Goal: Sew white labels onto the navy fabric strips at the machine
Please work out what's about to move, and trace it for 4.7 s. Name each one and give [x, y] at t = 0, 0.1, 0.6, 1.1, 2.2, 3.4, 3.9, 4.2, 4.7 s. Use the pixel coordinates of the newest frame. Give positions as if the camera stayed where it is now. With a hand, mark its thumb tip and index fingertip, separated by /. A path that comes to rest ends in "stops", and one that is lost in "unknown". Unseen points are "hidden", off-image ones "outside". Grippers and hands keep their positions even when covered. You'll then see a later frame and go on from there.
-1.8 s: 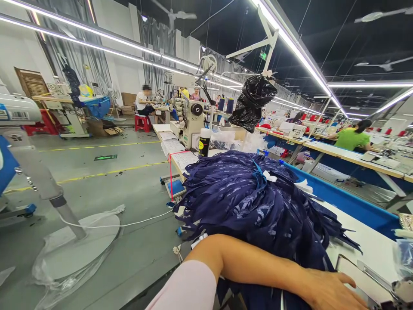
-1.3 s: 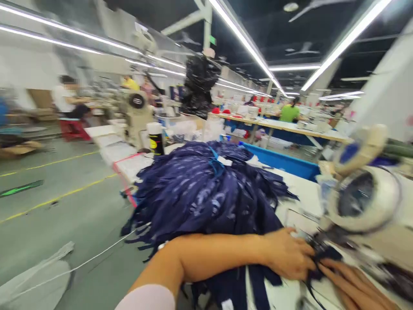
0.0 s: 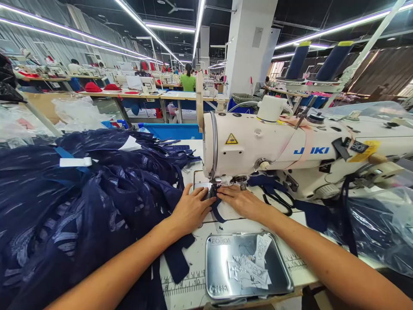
navy fabric strip with white label: [214, 198] [215, 198] [217, 198] [216, 196] [211, 194] [213, 193] [213, 191] [213, 191] [211, 186]
left hand: [210, 206]/[217, 198] [211, 206]/[217, 198] [212, 205]/[217, 198] [212, 202]/[217, 197] [204, 199]/[209, 193] [204, 200]/[213, 202] [202, 200]/[212, 200] [200, 199]/[212, 195] [205, 195]/[203, 194]
right hand: [228, 200]/[217, 196] [229, 199]/[217, 195] [230, 198]/[217, 195] [230, 195]/[217, 192] [220, 207]/[215, 198] [223, 203]/[215, 200] [222, 203]/[214, 199] [222, 204]/[214, 195] [222, 196]/[220, 187]

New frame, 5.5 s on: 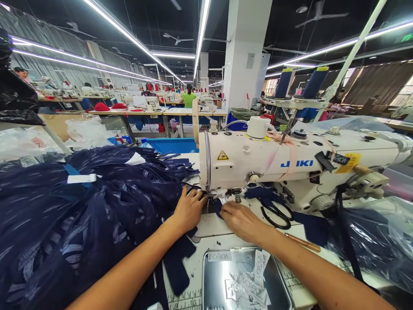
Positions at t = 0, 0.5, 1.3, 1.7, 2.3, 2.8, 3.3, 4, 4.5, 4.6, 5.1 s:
navy fabric strip with white label: [215, 206] [214, 207] [211, 199] [192, 183] [191, 209] [166, 219] [159, 227] [155, 230] [152, 259] stops
small metal ruler: hidden hidden hidden hidden [211, 206] [227, 210] hidden hidden hidden hidden hidden
left hand: [200, 204]/[208, 200] [201, 203]/[207, 201] [201, 200]/[206, 199] [192, 190]/[192, 187] [188, 220]/[187, 225] [164, 228]/[170, 235] [157, 236]/[169, 235] [152, 238]/[165, 236] [125, 254]/[141, 237] [89, 223]/[108, 208] [124, 168]/[117, 177]
right hand: [226, 217]/[223, 221] [226, 218]/[222, 220] [229, 202]/[224, 200] [237, 200]/[237, 202] [213, 210]/[216, 217] [228, 216]/[231, 217] [192, 233]/[188, 236] [177, 236]/[173, 239] [180, 233]/[177, 230] [179, 239]/[176, 235] [179, 247]/[172, 240]

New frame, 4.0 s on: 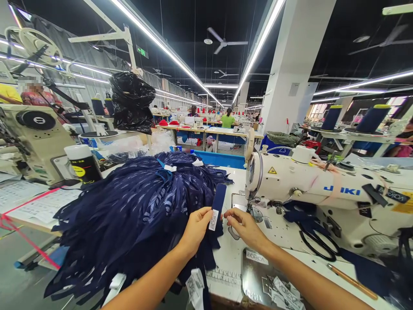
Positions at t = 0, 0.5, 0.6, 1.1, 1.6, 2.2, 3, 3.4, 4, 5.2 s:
navy fabric strip with white label: [217, 207] [215, 224] [215, 224] [215, 224] hidden hidden hidden hidden hidden hidden
navy fabric strip with white label: [197, 163] [197, 163] [197, 163] [196, 164] [242, 203] [236, 210] [236, 217] [239, 215] [220, 203] [241, 222]
left hand: [218, 210]/[222, 214] [208, 211]/[214, 206] [191, 188]/[196, 184] [196, 164]/[191, 169] [250, 206]/[251, 216] [237, 220]/[233, 222] [235, 225]/[233, 229] [238, 223]/[236, 227] [223, 213]/[222, 216] [233, 225]/[238, 228]
right hand: [228, 217]/[224, 220] [229, 218]/[225, 217] [227, 223]/[223, 221] [226, 229]/[220, 224] [189, 271]/[183, 245] [241, 231]/[240, 241] [242, 210]/[240, 218] [271, 223]/[269, 222] [271, 220]/[270, 221] [253, 227]/[256, 231]

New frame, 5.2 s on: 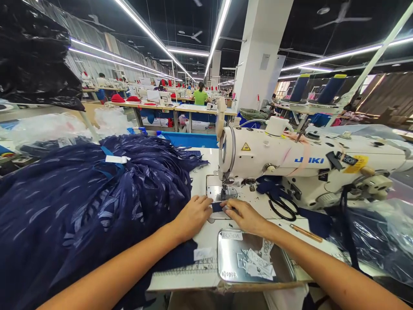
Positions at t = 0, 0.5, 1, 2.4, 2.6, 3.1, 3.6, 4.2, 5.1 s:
wooden-handled awl: [307, 233] [307, 233] [307, 233] [307, 233] [307, 233] [307, 233] [307, 233] [307, 233] [292, 224]
small metal ruler: [225, 205] [216, 203] [217, 204] hidden hidden hidden hidden [216, 204] [245, 204]
left hand: [207, 213]/[212, 215] [203, 219]/[212, 214] [203, 220]/[211, 214] [205, 220]/[212, 214] [205, 220]/[212, 213] [205, 221]/[212, 214] [205, 220]/[212, 213] [204, 221]/[211, 214] [200, 208]/[211, 211]
right hand: [227, 211]/[231, 215] [217, 204]/[213, 199] [215, 204]/[210, 200] [219, 207]/[211, 205] [221, 208]/[211, 206] [222, 210]/[212, 208] [220, 209]/[212, 204] [218, 203]/[211, 198] [272, 206]/[270, 203]

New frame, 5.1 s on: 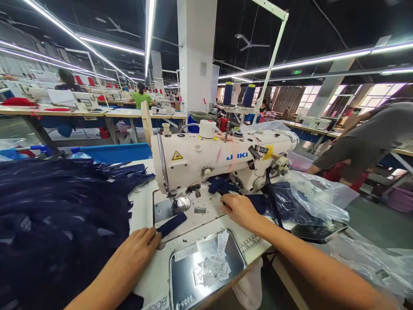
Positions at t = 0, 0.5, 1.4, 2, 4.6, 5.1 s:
navy fabric strip with white label: [170, 226] [164, 234] [77, 268] [79, 265] [135, 285] [122, 243]
wooden-handled awl: [235, 220] [231, 218] [98, 277] [99, 275] hidden hidden
left hand: [144, 243]/[161, 239] [139, 248]/[147, 248] [73, 293]/[83, 298] [74, 291]/[84, 296] [123, 298]/[128, 297] [96, 268]/[110, 274]
right hand: [223, 208]/[221, 205] [236, 221]/[227, 221] [139, 266]/[102, 268] [138, 265]/[106, 264] unknown

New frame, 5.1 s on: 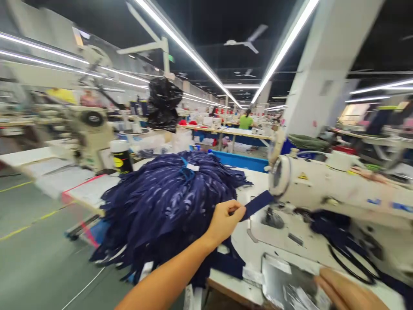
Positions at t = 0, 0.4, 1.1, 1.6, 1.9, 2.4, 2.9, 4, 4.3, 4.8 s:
navy fabric strip with white label: [256, 205] [259, 207] [268, 210] [266, 213] [260, 212] [256, 205] [256, 208] [274, 226] [270, 228] [267, 226]
wooden-handled awl: hidden [337, 259] [370, 288] [370, 288] [370, 288] [370, 288] [370, 288] hidden hidden hidden
left hand: [243, 208]/[247, 216] [252, 209]/[253, 218] [256, 211]/[257, 219] [258, 218]/[259, 226] [252, 212]/[249, 220] [248, 208]/[249, 211] [247, 211]/[248, 214] [254, 218]/[260, 226] [260, 230]/[266, 214] [256, 223]/[256, 225]

